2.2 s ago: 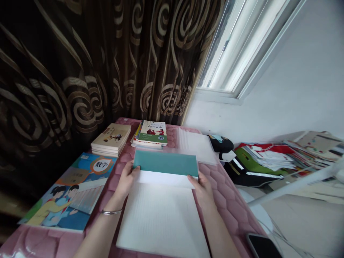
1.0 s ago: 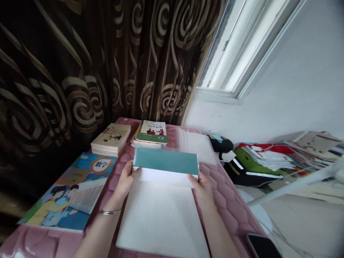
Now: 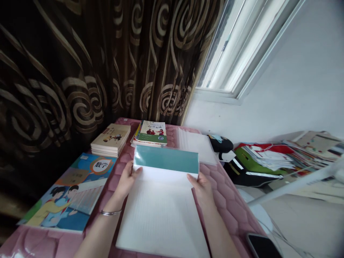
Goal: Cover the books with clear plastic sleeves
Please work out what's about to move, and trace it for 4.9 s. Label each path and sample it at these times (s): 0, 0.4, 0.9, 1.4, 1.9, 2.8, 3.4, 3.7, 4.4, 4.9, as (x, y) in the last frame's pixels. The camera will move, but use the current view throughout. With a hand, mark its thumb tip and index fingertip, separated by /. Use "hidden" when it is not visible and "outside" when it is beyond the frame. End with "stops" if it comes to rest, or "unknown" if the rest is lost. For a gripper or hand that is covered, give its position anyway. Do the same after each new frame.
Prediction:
teal-covered book: (164, 192) (164, 192) (164, 192) (163, 192) (162, 190) (160, 191) (158, 194) (157, 206) (160, 208) (158, 206)
clear plastic sleeve: (166, 158) (166, 157) (166, 157) (165, 157) (164, 153) (161, 159) (161, 163) (161, 170) stops
left hand: (142, 167)/(139, 164) (143, 167)/(140, 164) (142, 167)/(140, 167) (142, 166)/(140, 164) (141, 170)/(138, 162) (166, 237)/(170, 215) outside/(173, 238) outside (164, 215)/(160, 192) (159, 195)/(155, 180)

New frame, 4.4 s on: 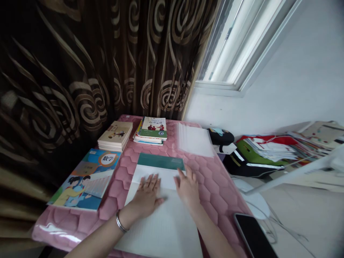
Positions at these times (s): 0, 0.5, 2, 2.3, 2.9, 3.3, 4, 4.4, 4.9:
left hand: (163, 198)/(161, 180) (159, 183)/(156, 171) (146, 161)/(143, 152) (164, 165)/(164, 157) (148, 161)/(146, 153) (146, 162)/(146, 154) (165, 167)/(165, 158) (148, 162)/(146, 154) (139, 175)/(141, 168)
right hand: (176, 177)/(176, 170) (164, 188)/(166, 176) (170, 164)/(176, 157) (171, 164)/(176, 158) (170, 164)/(176, 157) (148, 161)/(153, 156) (171, 165)/(176, 159) (171, 165)/(177, 159) (161, 163)/(166, 159)

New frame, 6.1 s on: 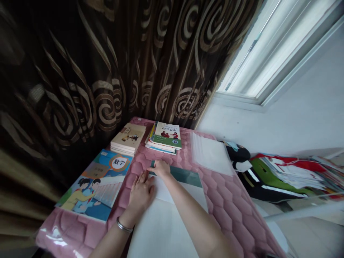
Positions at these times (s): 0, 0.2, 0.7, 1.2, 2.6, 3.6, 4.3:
left hand: (152, 187)/(153, 178) (152, 186)/(153, 177) (151, 186)/(153, 177) (178, 194)/(178, 183) (199, 201)/(196, 189) (199, 201)/(195, 190) (168, 174)/(165, 164)
right hand: (148, 167)/(154, 167) (149, 162)/(154, 163) (160, 176)/(164, 167) (189, 184)/(190, 176) (195, 174)/(200, 177) (196, 173)/(200, 167) (190, 177)/(193, 170)

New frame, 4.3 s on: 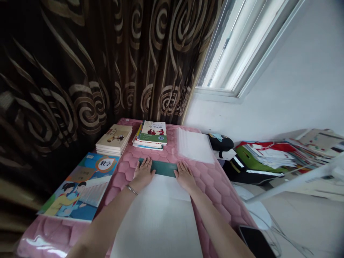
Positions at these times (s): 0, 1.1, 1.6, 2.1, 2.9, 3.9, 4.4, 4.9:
teal-covered book: (160, 198) (159, 198) (159, 198) (159, 197) (170, 200) (171, 197) (167, 195) (146, 195)
clear plastic sleeve: (162, 168) (159, 168) (159, 168) (160, 167) (197, 193) (204, 196) (188, 188) (146, 195)
left hand: (154, 170)/(152, 160) (146, 167)/(138, 158) (172, 255)/(179, 242) outside/(179, 251) (134, 209)/(141, 207) (169, 202)/(171, 188) (165, 194)/(166, 185) unknown
right hand: (176, 170)/(178, 163) (173, 171)/(177, 166) (165, 169)/(164, 164) (159, 162)/(163, 165) (199, 182)/(208, 191) (218, 191)/(200, 188) unknown

